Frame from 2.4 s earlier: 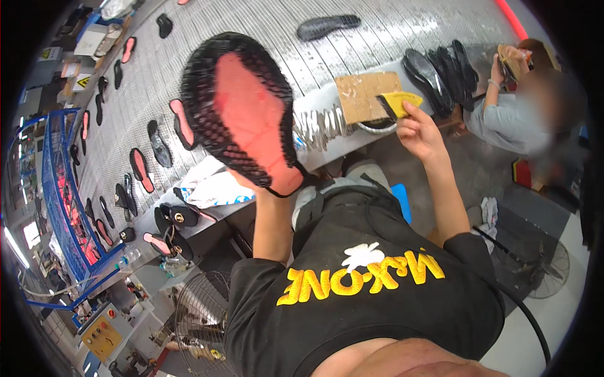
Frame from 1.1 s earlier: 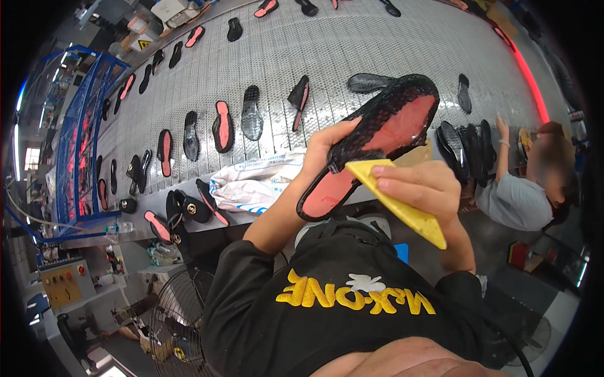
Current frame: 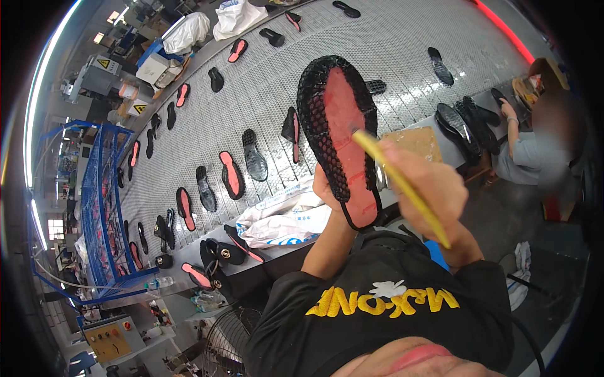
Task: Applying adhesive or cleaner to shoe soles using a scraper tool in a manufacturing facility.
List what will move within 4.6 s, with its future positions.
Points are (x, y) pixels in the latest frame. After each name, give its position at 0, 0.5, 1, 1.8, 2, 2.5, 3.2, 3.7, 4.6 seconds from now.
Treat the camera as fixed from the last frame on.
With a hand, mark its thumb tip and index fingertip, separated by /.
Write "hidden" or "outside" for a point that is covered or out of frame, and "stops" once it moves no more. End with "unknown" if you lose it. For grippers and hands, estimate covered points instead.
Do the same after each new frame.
black woven sandal upper with pink underside: (342, 137) (338, 138) (350, 154) (351, 158) (360, 144) (380, 143) (314, 203) (327, 174) (441, 184)
yellow glue brush: (400, 187) (377, 221) (397, 123) (410, 177) (429, 146) (445, 79) (291, 156) (300, 138) hidden
black sandal upper with pink underside: (243, 244) (243, 244) (243, 244) (243, 244) (243, 244) (243, 244) (243, 244) (232, 240) (298, 20)
left hand: (321, 163)/(338, 140) (310, 147)/(330, 134) (319, 161)/(338, 143) (328, 165)/(347, 152) (343, 147)/(353, 135) (350, 150)/(365, 131) (280, 214)/(295, 198) (248, 248)/(239, 243) (291, 24)/(291, 25)
right hand: (397, 170)/(394, 145) (381, 199)/(371, 182) (382, 132)/(375, 118) (409, 154)/(400, 136) (427, 139)/(418, 121) (440, 79)/(432, 65) (319, 158)/(304, 168) (311, 161)/(309, 152) (280, 25)/(276, 29)

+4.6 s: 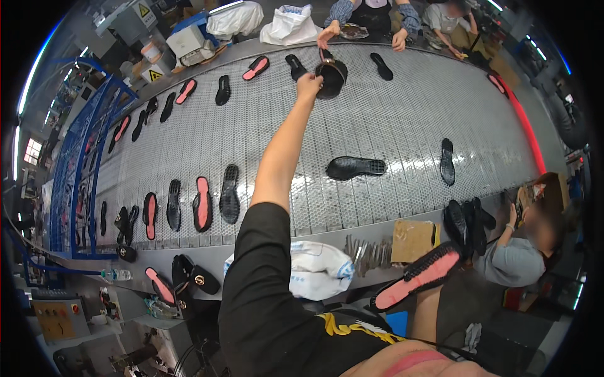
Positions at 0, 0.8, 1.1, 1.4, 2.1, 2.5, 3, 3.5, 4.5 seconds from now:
black woven sandal upper with pink underside: (417, 276) (409, 270) (395, 267) (398, 277) (368, 307) (388, 293) (380, 301) (354, 285) (356, 267)
yellow glue brush: hidden (417, 227) (392, 222) (385, 230) (354, 256) (373, 246) (364, 253) (363, 220) (456, 248)
black sandal upper with pink underside: (329, 77) (313, 84) hidden hidden hidden hidden hidden hidden hidden
black sandal upper with gold buckle: (200, 277) (200, 277) (200, 277) (200, 277) (201, 293) (203, 283) stops
black sandal upper with pink underside: (180, 270) (180, 270) (180, 270) (180, 270) (180, 270) (159, 318) (169, 300) hidden hidden
left hand: (321, 78)/(320, 80) (301, 84)/(298, 82) (283, 125)/(279, 118) (211, 268)/(204, 262) (220, 298)/(205, 303) (183, 308)/(169, 308) (189, 311)/(182, 305) (307, 305)/(349, 303) (332, 266)/(347, 254)
right hand: (312, 77)/(305, 79) (427, 242)/(419, 241) (410, 233)/(404, 237) (400, 237)/(399, 244) (381, 268)/(368, 275) (392, 254)/(382, 262) (387, 262)/(369, 268) (354, 261)/(358, 242) (456, 248)/(447, 245)

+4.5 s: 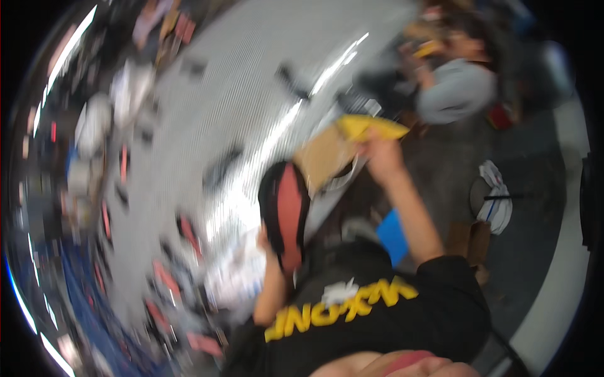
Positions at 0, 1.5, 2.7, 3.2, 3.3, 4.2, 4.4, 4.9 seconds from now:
black woven sandal upper with pink underside: (285, 212) (298, 222) (296, 214) (297, 217) (297, 217) (296, 205) (297, 201) (229, 219)
yellow glue brush: (371, 128) (327, 157) (276, 170) (293, 158) (286, 189) (287, 226) (273, 216) (274, 201)
left hand: (259, 227)/(272, 206) (251, 228)/(262, 216) (245, 229)/(252, 216) (252, 233)/(256, 222) (251, 235)/(256, 224) (248, 223)/(257, 216) (250, 211)/(259, 204) (202, 225)/(207, 219)
right hand: (369, 129)/(360, 133) (327, 160)/(322, 161) (273, 179)/(269, 180) (288, 162)/(283, 158) (290, 180)/(275, 174) (290, 221)/(273, 215) (274, 214)/(257, 207) (273, 205)/(266, 203)

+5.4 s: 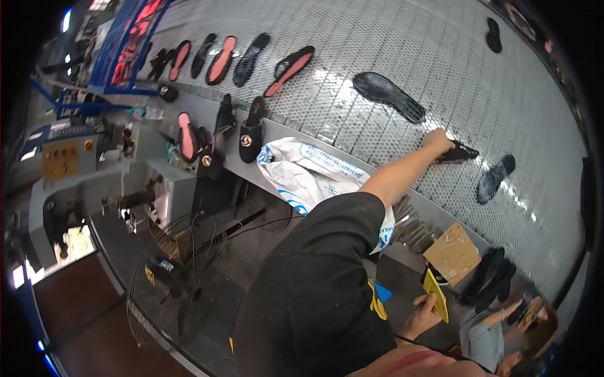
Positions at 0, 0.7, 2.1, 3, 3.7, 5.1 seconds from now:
black woven sandal upper with pink underside: (455, 153) (448, 135) stops
yellow glue brush: (435, 294) (464, 302) (425, 243) (241, 46) (249, 66) (258, 48)
thin metal shank strip: hidden hidden (223, 78) (225, 73) (232, 120) (178, 50)
thin metal shank strip: hidden hidden hidden hidden (226, 90) (261, 26)
left hand: (454, 148)/(443, 145) (431, 210)/(431, 207) (227, 90)/(227, 88) (230, 92)/(218, 87) (232, 118)/(232, 99) (173, 54)/(173, 54)
right hand: (436, 293)/(432, 292) (462, 306)/(452, 308) (424, 246)/(426, 236) (222, 67)/(230, 48) (219, 97)/(232, 86) (255, 58)/(263, 55)

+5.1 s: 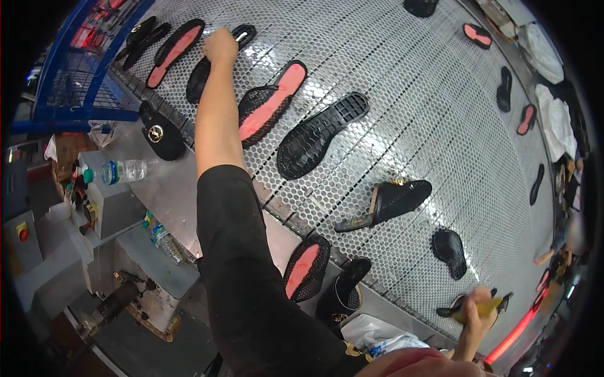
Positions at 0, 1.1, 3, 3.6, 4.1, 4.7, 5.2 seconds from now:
yellow glue brush: (483, 307) (313, 127) (418, 348) (417, 337) (422, 340) (428, 363) (419, 365)
black sandal upper with gold buckle: (344, 292) (344, 292) (344, 292) (344, 292) (346, 293) (496, 316) (517, 256)
thin metal shank strip: (505, 298) (339, 109) hidden hidden hidden hidden hidden
thin metal shank strip: hidden hidden (450, 251) (434, 251) (427, 245) stops
left hand: (229, 37)/(227, 37) (241, 46)/(239, 44) (451, 258)/(450, 256) (438, 251)/(435, 254) (341, 261)/(341, 250) (482, 293)/(480, 292) (519, 242)/(520, 238)
right hand: (469, 300)/(474, 298) (331, 134)/(333, 133) (417, 348)/(418, 349) (414, 339)/(415, 341) (418, 341)/(419, 340) (426, 362)/(426, 361) (418, 363)/(417, 362)

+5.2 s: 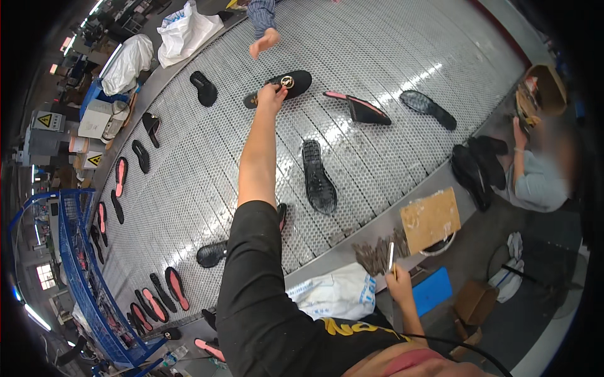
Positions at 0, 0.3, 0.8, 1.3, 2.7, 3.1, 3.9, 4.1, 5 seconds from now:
yellow glue brush: (394, 270) (392, 263) (371, 231) (345, 257) (302, 275) (288, 264) (282, 187) (281, 183) (367, 225)
black sandal upper with gold buckle: (280, 89) (276, 64) hidden hidden hidden hidden hidden hidden hidden
black sandal upper with pink underside: (213, 325) (213, 325) (213, 325) (209, 333) (237, 357) (237, 357) (237, 357) (237, 357) hidden
thin metal shank strip: (391, 256) (388, 246) (370, 194) (348, 216) (301, 244) (298, 235) hidden hidden (274, 175)
left hand: (268, 84)/(268, 81) (272, 64)/(269, 57) (218, 296)/(216, 293) (222, 340)/(220, 342) (282, 272)/(287, 269) (269, 257)/(273, 254) (225, 273)/(224, 270) (226, 268)/(224, 265) (298, 173)/(298, 165)
right hand: (386, 273)/(388, 273) (387, 266)/(392, 267) (368, 233)/(371, 237) (342, 259)/(347, 262) (295, 278)/(297, 282) (279, 264)/(280, 259) (285, 187)/(281, 182) (283, 183)/(280, 179) (364, 209)/(359, 205)

